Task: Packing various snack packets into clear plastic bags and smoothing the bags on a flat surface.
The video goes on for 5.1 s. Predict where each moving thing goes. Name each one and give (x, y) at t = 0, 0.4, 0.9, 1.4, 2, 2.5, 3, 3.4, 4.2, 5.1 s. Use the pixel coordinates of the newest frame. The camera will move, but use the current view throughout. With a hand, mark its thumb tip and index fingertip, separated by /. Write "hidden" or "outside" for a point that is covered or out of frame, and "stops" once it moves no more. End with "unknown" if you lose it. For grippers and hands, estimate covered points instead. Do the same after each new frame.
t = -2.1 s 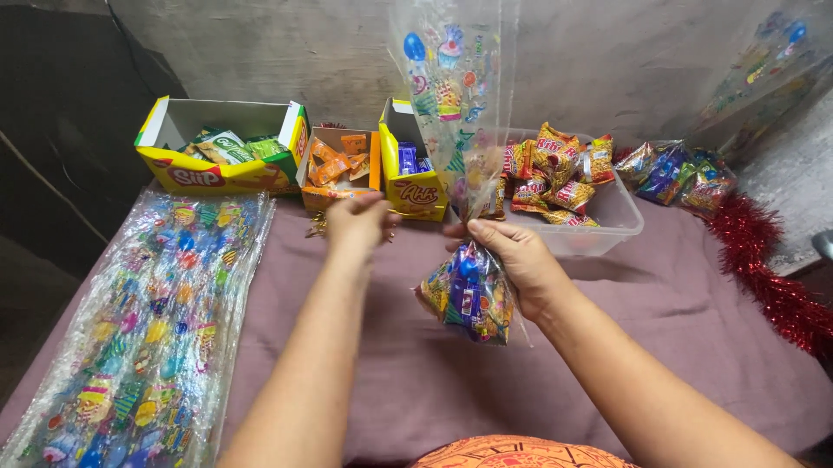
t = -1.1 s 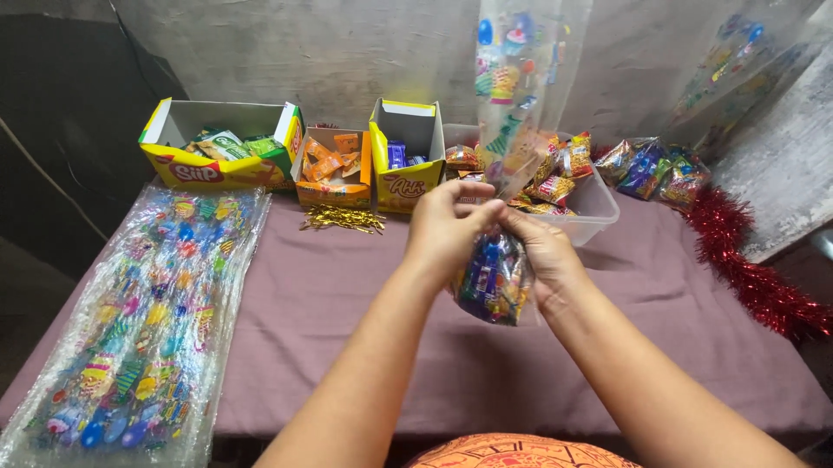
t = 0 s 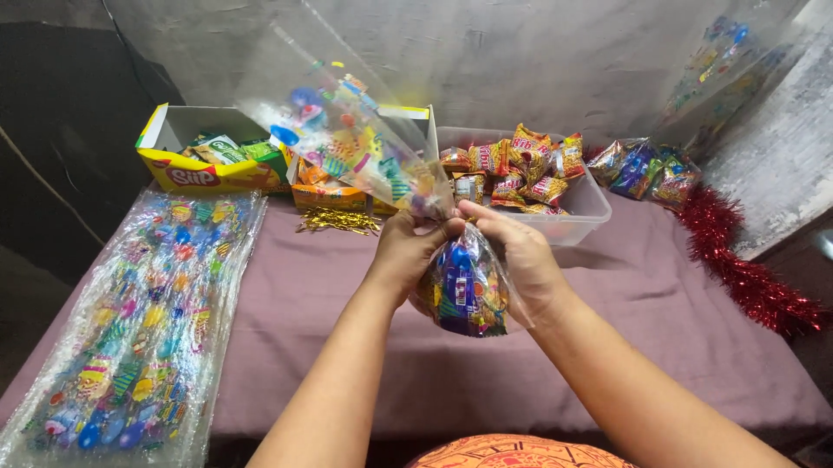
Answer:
printed clear bag filled with snacks: (461, 266) (468, 274) (469, 274) (472, 268) (462, 272) (447, 274) (456, 281) (454, 276) (452, 292) (447, 284)
gold twist tie: (471, 231) (459, 229) (475, 223) (475, 217) (486, 225) (467, 235) (474, 230) (484, 228) (476, 250) (468, 233)
left hand: (473, 227)/(459, 224) (472, 233)/(462, 233) (477, 227)/(469, 225) (476, 217)/(460, 217) (483, 221)/(471, 218) (459, 233)/(457, 223) (474, 230)/(461, 227) (471, 223)/(459, 224) (477, 247)/(465, 245) (468, 238)/(458, 232)
right hand: (481, 217)/(464, 204) (462, 237)/(464, 227) (485, 219)/(486, 220) (488, 219)/(494, 220) (483, 228)/(486, 224) (475, 230)/(472, 241) (475, 235)/(477, 228) (495, 221)/(479, 229) (479, 261)/(479, 253) (474, 229)/(471, 246)

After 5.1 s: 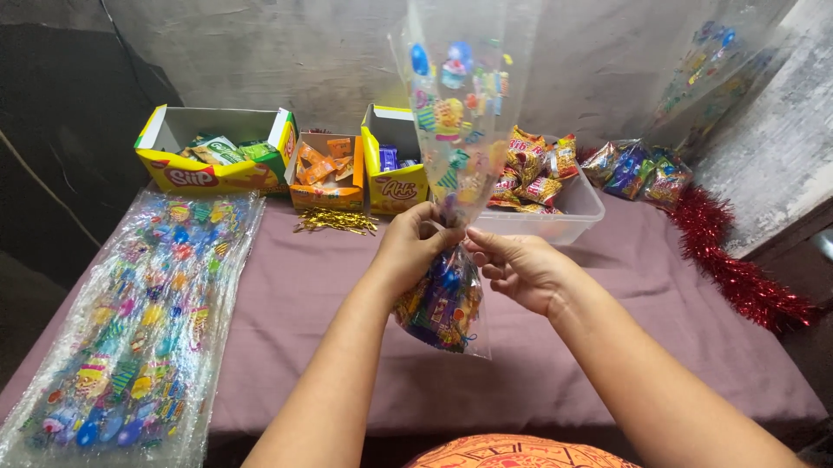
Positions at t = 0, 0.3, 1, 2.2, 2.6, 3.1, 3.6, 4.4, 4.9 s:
printed clear bag filled with snacks: (444, 283) (451, 283) (458, 295) (531, 261) (630, 246) (697, 197) (639, 160) (610, 142) (601, 153)
gold twist tie: (465, 233) hidden hidden (565, 235) (673, 230) hidden hidden hidden hidden
left hand: (465, 237)/(455, 232) (469, 236)/(459, 234) (479, 245)/(485, 252) (542, 216)/(545, 231) (653, 216)/(630, 212) (679, 208)/(660, 163) (652, 175)/(622, 169) (650, 130)/(622, 145) (590, 215)/(597, 211)
right hand: (471, 228)/(468, 246) (467, 238)/(481, 234) (451, 229)/(451, 246) (536, 272)/(524, 244) (630, 245)/(622, 228) (695, 195)/(707, 199) (641, 168)/(651, 168) (627, 173)/(631, 162) (604, 234)/(589, 208)

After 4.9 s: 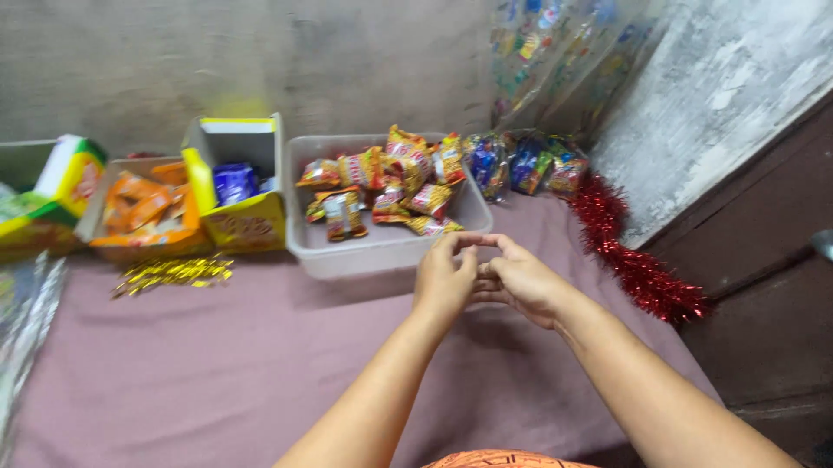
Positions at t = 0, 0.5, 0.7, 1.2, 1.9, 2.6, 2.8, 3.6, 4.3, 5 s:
empty balloon-print clear plastic bag: (19, 331) (19, 331) (19, 331) (19, 331) outside (128, 414) (158, 397) (202, 351) (271, 295) (294, 395)
left hand: (472, 252)/(481, 245) (328, 317)/(334, 303) (272, 337)/(273, 314) (84, 380)/(78, 358) (37, 392)/(32, 360) (176, 322)/(164, 299) (204, 308)/(188, 283) (261, 279)/(241, 245) (236, 332)/(220, 322) (181, 352)/(209, 356)
right hand: (489, 272)/(475, 238) (366, 355)/(333, 284) (319, 397)/(277, 296) (277, 395)/(253, 302) (271, 381)/(270, 294) (287, 374)/(262, 319) (285, 354)/(267, 342) (304, 370)/(288, 331) (342, 342)/(330, 308) (436, 277)/(458, 258)

